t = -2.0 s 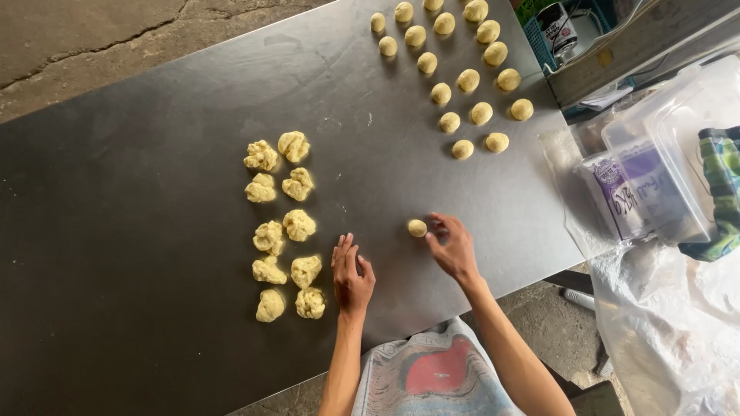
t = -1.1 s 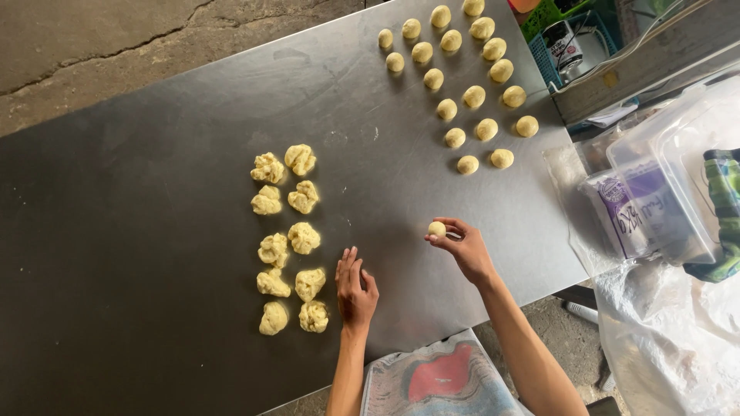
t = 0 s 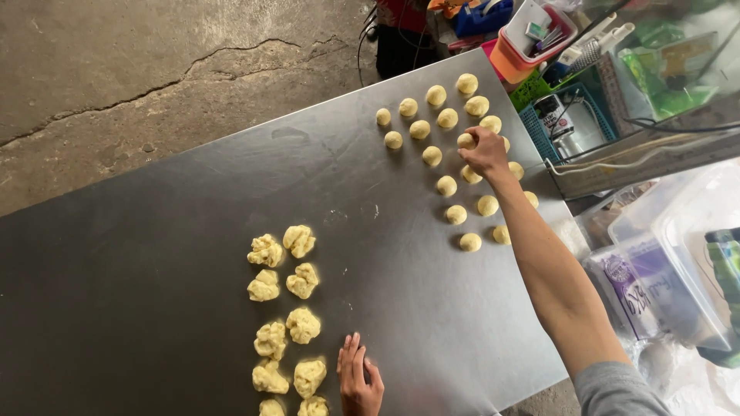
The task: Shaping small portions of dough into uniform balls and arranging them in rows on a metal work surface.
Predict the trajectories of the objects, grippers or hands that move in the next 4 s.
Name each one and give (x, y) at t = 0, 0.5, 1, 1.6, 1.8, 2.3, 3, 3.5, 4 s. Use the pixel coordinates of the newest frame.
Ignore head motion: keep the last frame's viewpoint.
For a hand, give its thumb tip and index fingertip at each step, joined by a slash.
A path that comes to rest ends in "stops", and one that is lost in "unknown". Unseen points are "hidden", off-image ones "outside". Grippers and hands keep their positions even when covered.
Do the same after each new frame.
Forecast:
left hand: (363, 358)/(365, 348) (363, 358)/(366, 347) (363, 357)/(366, 346) (362, 358)/(366, 346) (361, 359)/(366, 348) (361, 363)/(363, 351) (362, 365)/(364, 350) (370, 374)/(367, 352) (367, 380)/(365, 360)
right hand: (460, 150)/(464, 133) (454, 154)/(470, 121) (449, 153)/(467, 121) (498, 171)/(507, 140) (502, 227)/(498, 216) (400, 354)/(393, 348) (400, 357)/(398, 355) (396, 350)/(393, 342) (309, 268)/(314, 231)

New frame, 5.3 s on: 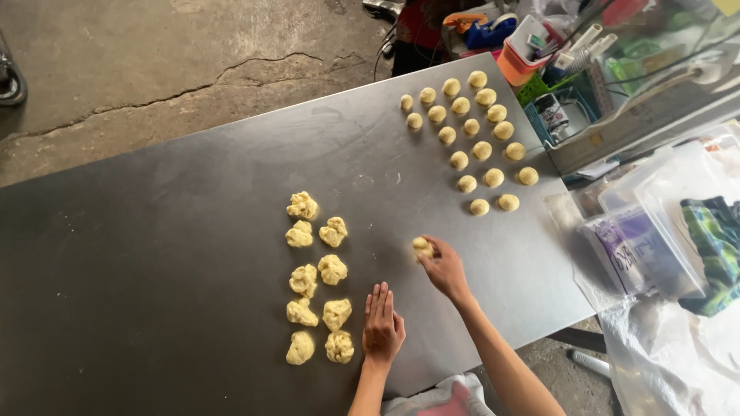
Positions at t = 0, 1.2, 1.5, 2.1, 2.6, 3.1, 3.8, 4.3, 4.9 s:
right hand: (418, 255)/(421, 239) (412, 304)/(411, 286) (434, 308)/(432, 288) (415, 325)/(415, 300) (419, 321)/(428, 296) (423, 330)/(423, 310) (402, 283)/(406, 263) (407, 275)/(411, 253) (422, 282)/(424, 263)

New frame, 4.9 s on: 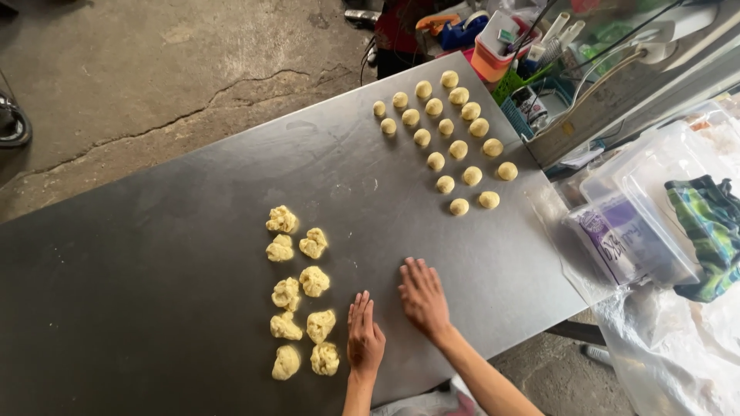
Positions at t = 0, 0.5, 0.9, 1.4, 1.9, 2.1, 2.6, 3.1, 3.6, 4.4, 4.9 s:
right hand: (403, 287)/(404, 266) (393, 284)/(395, 263) (386, 314)/(391, 289) (399, 323)/(401, 298) (408, 333)/(408, 308) (396, 280)/(401, 257) (387, 293)/(385, 271) (388, 312)/(387, 289) (395, 328)/(389, 306) (422, 285)/(425, 267) (412, 282)/(414, 262)

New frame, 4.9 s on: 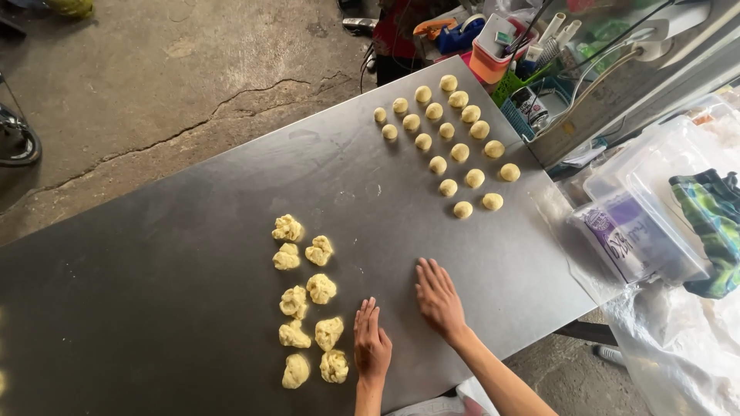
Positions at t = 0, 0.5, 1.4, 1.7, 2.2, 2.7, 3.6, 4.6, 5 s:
right hand: (419, 287)/(419, 266) (411, 284)/(414, 264) (403, 333)/(398, 310) (424, 296)/(427, 275) (419, 289)/(419, 268) (411, 285)/(409, 265) (400, 336)/(400, 312) (433, 337)/(430, 315) (417, 282)/(415, 263)

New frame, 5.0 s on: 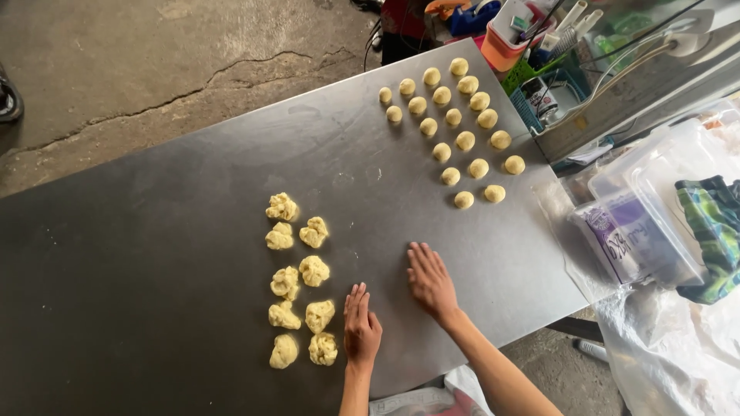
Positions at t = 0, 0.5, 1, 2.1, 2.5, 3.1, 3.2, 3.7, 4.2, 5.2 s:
yellow dough portion: hidden hidden hidden hidden (427, 311) hidden hidden hidden (427, 308) (428, 293)
right hand: (411, 270)/(411, 250) (399, 272)/(397, 251) (389, 285)/(386, 263) (395, 291)/(396, 270) (424, 325)/(429, 300) (420, 332)/(424, 307) (400, 325)/(400, 301) (413, 327)/(413, 306) (423, 320)/(428, 299) (415, 296)/(428, 268)

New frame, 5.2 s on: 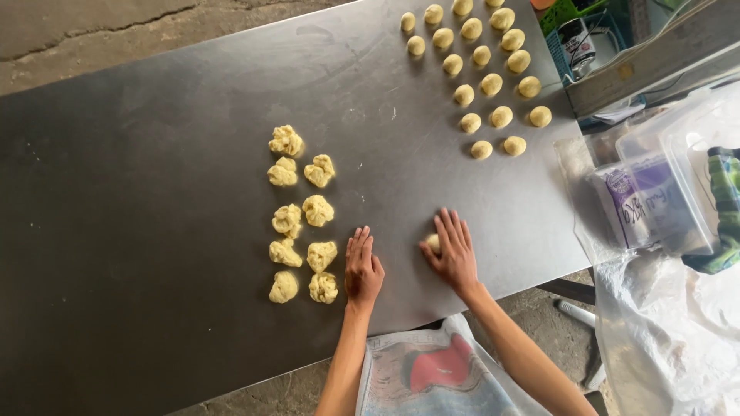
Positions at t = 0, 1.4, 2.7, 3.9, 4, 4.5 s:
yellow dough portion: (434, 243) (432, 243) (434, 251) (420, 258) (415, 249) (417, 249)
right hand: (420, 245)/(436, 218) (416, 269)/(449, 238) (426, 260)/(441, 238) (395, 264)/(425, 233) (388, 242)/(418, 212) (394, 259)/(426, 228)

